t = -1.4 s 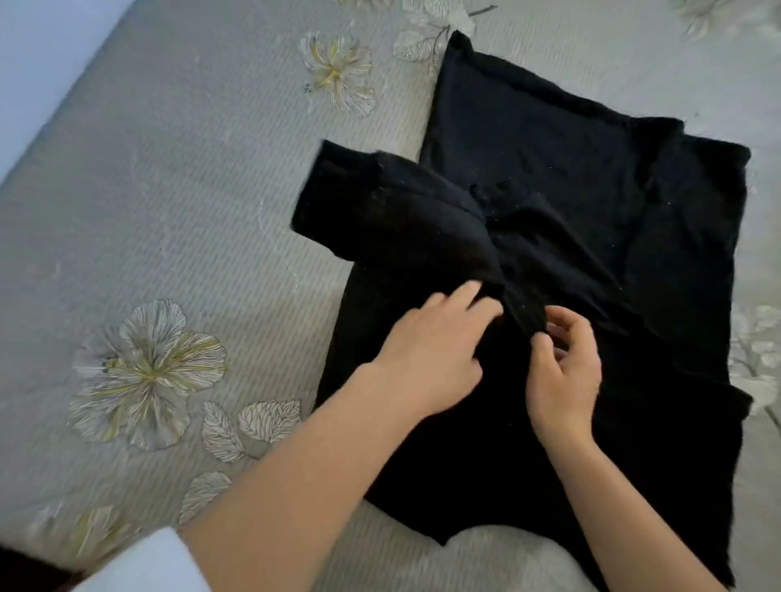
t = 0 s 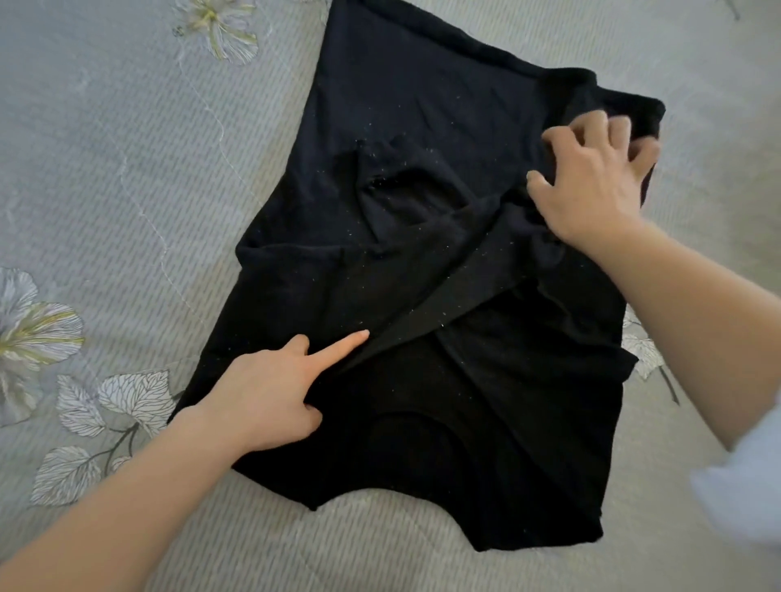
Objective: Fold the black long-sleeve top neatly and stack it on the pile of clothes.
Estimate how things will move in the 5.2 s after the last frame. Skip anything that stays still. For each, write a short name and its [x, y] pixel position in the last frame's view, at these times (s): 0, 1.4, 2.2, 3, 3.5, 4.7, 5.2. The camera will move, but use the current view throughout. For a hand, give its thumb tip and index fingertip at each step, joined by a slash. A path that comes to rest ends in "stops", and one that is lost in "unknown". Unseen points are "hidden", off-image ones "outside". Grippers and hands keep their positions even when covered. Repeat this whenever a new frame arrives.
black long-sleeve top: [439, 275] [444, 290] [432, 467] [456, 319] [452, 326] [450, 336] [341, 277]
left hand: [327, 390]/[369, 315] [285, 532]/[336, 439] outside [373, 265]/[372, 217] [431, 389]/[415, 324] [428, 398]/[400, 333] [194, 318]/[266, 310]
right hand: [536, 172]/[552, 148] [518, 562]/[518, 470] outside [576, 329]/[582, 296] [471, 411]/[481, 360] [620, 388]/[591, 376] [227, 293]/[290, 227]

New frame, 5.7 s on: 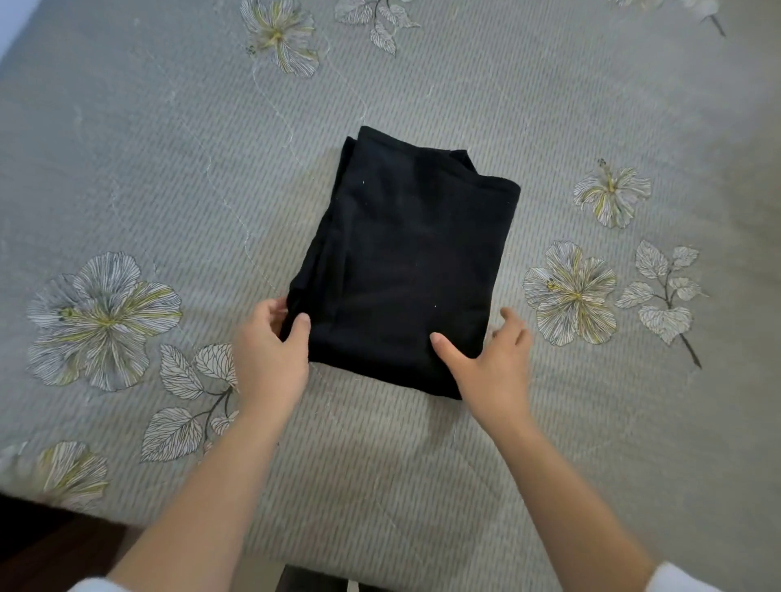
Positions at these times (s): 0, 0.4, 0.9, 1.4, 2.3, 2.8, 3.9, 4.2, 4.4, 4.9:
black long-sleeve top: [403, 266] [398, 320] [387, 348] [391, 348] [402, 374] outside outside outside outside outside
left hand: [302, 310]/[287, 299] [302, 313]/[282, 300] [276, 306]/[274, 298] [236, 286]/[219, 272] [309, 391]/[300, 376] outside/[562, 535] outside outside outside outside
right hand: [436, 333]/[494, 310] [390, 405]/[399, 451] [393, 334]/[411, 273] [392, 317]/[398, 265] [492, 364]/[494, 352] outside unknown

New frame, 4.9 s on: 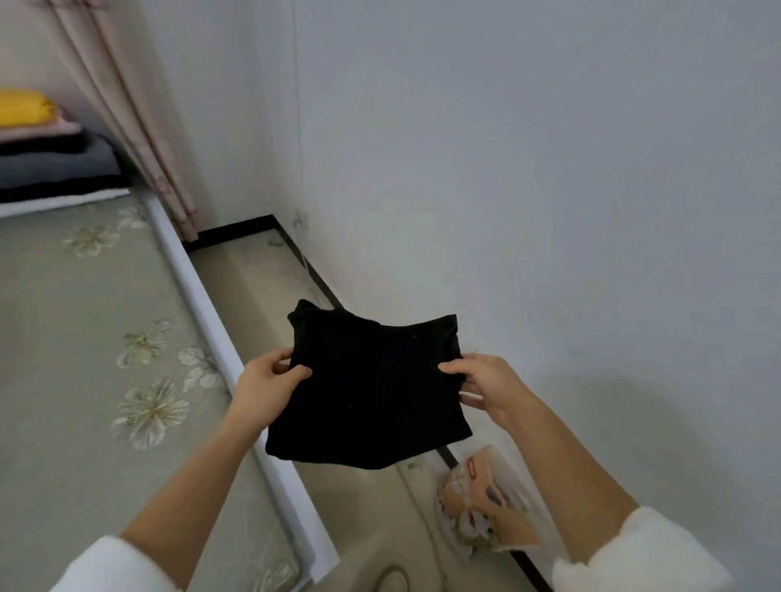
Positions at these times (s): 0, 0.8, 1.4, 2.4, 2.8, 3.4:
black long-sleeve top: [372, 388] [274, 208] [171, 127] outside outside outside
left hand: [307, 369]/[307, 352] [236, 188]/[224, 184] [120, 105]/[113, 99] outside outside outside
right hand: [439, 367]/[439, 366] [307, 178]/[307, 181] [198, 99]/[201, 105] [22, 72]/[27, 72] [2, 103]/outside [21, 109]/[4, 103]

